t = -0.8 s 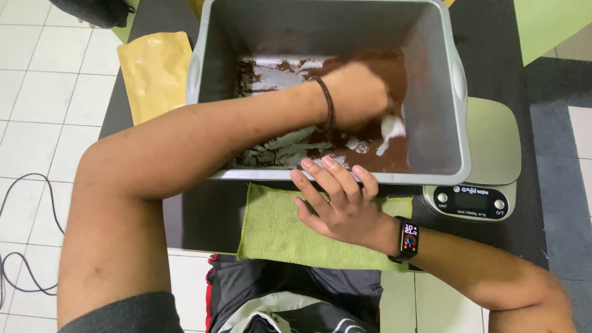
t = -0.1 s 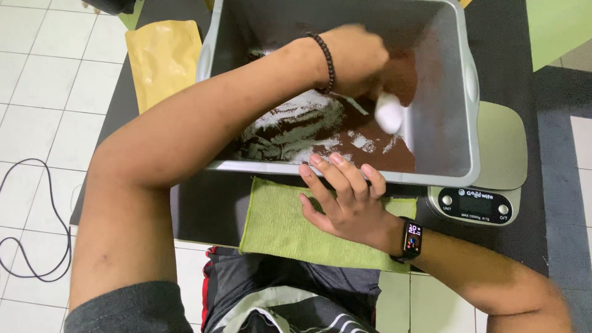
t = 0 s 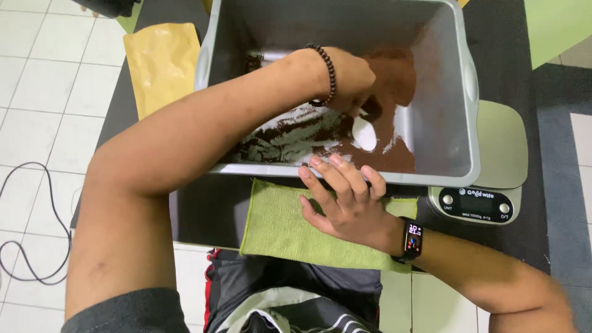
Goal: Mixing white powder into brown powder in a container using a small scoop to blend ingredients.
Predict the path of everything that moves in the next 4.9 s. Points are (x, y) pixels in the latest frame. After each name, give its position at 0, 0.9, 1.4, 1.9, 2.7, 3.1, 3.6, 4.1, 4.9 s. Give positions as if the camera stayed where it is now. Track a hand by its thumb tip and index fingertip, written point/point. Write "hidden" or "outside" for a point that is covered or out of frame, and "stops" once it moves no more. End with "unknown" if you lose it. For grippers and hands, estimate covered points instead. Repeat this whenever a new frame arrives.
small white plastic scoop: (364, 133) (398, 78) (366, 117) (379, 91) (387, 62) (383, 61) (343, 94) (377, 59) (400, 57)
left hand: (360, 108)/(354, 94) (377, 65)/(372, 72) (357, 98)/(349, 89) (363, 74)/(357, 69) (375, 50)/(366, 48) (365, 48)/(355, 41) (339, 81)/(331, 54) (358, 45)/(355, 47) (379, 58)/(373, 64)

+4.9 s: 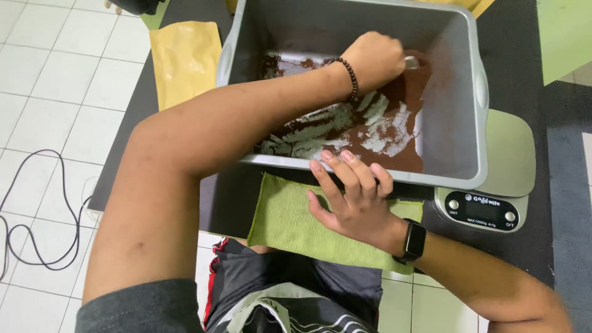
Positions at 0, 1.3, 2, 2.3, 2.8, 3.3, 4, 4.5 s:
small white plastic scoop: (412, 63) hidden hidden hidden hidden hidden (405, 69) (403, 85)
left hand: (391, 63)/(385, 69) (387, 48)/(377, 58) (382, 36)/(375, 47) (372, 39)/(366, 45) (369, 35)/(371, 38) (375, 62)/(375, 53) (389, 71)/(388, 68) (393, 81)/(396, 68)

